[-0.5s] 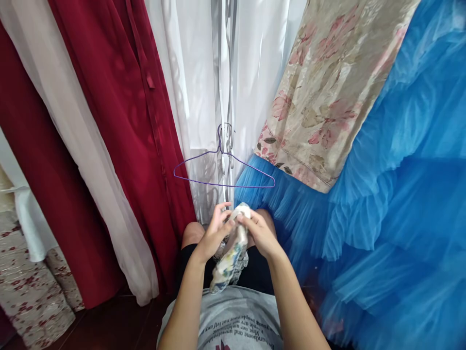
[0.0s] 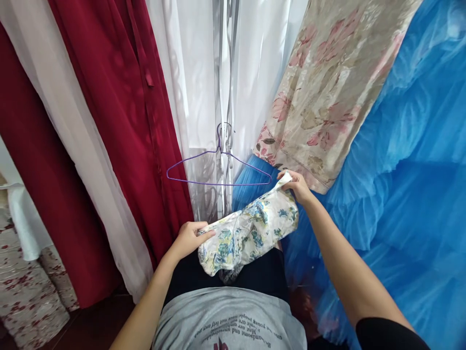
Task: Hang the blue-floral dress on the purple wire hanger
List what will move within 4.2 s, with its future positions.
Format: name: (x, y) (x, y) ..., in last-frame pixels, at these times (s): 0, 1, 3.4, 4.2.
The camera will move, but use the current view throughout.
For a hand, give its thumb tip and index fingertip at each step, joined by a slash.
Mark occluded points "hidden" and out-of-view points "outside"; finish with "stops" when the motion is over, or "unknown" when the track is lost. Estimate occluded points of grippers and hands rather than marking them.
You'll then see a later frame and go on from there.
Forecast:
blue-floral dress: (246, 231) (228, 213) (223, 209) (227, 210)
purple wire hanger: (220, 166) (220, 166) (231, 155) (232, 167)
right hand: (282, 186)/(278, 178) (240, 162)/(243, 170) (269, 177)/(272, 164) (229, 220)/(227, 231)

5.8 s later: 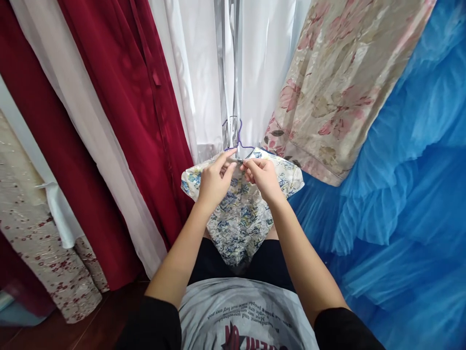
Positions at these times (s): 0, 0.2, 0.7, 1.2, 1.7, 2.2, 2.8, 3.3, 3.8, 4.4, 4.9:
blue-floral dress: (240, 208) (239, 209) (248, 196) (254, 199) (264, 194) (269, 201) (252, 246) (238, 224) (233, 207) (243, 207) (243, 204)
left hand: (235, 167)/(239, 159) (229, 151)/(231, 154) unknown
right hand: (244, 160)/(242, 171) (239, 170)/(238, 180) (234, 188)/(233, 198) (280, 197)/(279, 203) (284, 201)/(284, 199) (267, 201)/(278, 200) (261, 232)/(253, 225) (261, 198)/(260, 195) (251, 185)/(248, 186) (283, 169)/(293, 180) (271, 158)/(262, 167)

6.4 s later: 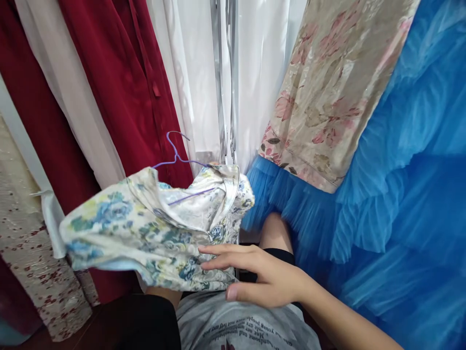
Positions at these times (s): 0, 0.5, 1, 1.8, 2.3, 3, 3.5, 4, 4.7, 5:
blue-floral dress: hidden hidden (218, 222) (221, 211) (225, 209) (225, 206) (227, 210) (226, 206) (225, 212) (225, 217)
right hand: (228, 304)/(200, 267) (243, 251)/(229, 257) (243, 226)/(241, 232) (240, 220)/(241, 229) (235, 222)/(236, 232) (234, 228)/(241, 233) (231, 233)/(241, 236) (233, 237)/(241, 241) (227, 171)/(229, 178) (227, 175)/(230, 182)

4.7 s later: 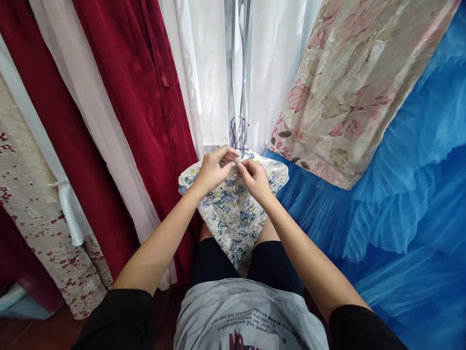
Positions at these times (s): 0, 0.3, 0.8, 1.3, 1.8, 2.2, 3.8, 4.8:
blue-floral dress: (234, 206) (235, 211) (234, 209) (232, 193) (237, 223) (253, 244) (261, 212) (239, 204)
left hand: (234, 164)/(238, 157) (235, 166)/(239, 160) (234, 169)/(241, 160) (175, 150)/(164, 148) (211, 193)/(207, 195) (260, 203)/(266, 211) (228, 216)/(222, 221) (182, 170)/(186, 170)
right hand: (237, 165)/(239, 171) (237, 168)/(240, 176) (237, 170)/(242, 178) (238, 192)/(246, 199) (252, 211)/(253, 214) unknown

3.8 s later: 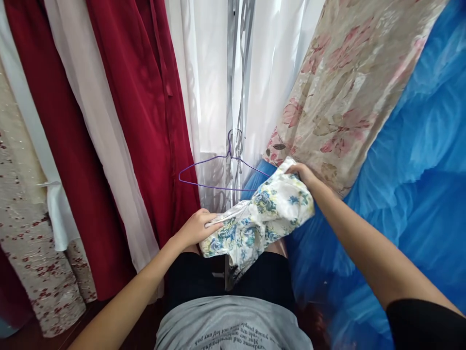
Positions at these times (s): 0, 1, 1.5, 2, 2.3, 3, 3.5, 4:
blue-floral dress: (255, 222) (234, 213) (236, 215) (237, 213) (235, 212) (179, 259) (183, 265) (184, 258)
purple wire hanger: (229, 171) (229, 171) (229, 171) (229, 171) (229, 171) (185, 205) (195, 214) (192, 208)
left hand: (222, 225)/(215, 229) (179, 176)/(183, 176) (196, 164)/(193, 156) (208, 166)/(212, 164) (211, 166)/(215, 162) (199, 152)/(212, 173) (227, 156)/(233, 185) (205, 152)/(221, 175)

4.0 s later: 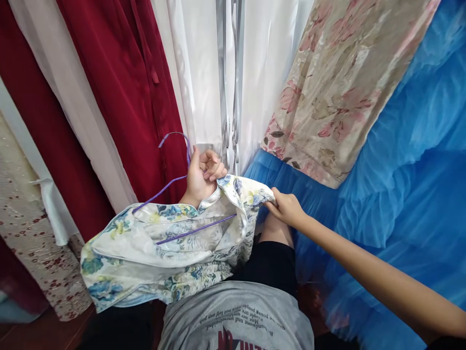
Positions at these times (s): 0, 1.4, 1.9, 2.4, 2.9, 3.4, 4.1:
blue-floral dress: (182, 248) (234, 204) (234, 209) (235, 205) (233, 209) (239, 204) (242, 199)
purple wire hanger: (186, 199) (252, 147) (238, 163) stops
right hand: (265, 203)/(267, 198) (279, 175)/(283, 150) (263, 193)/(263, 161) (236, 223)/(239, 234) (242, 230)/(241, 235) (245, 224)/(243, 228) (248, 161)/(248, 164)

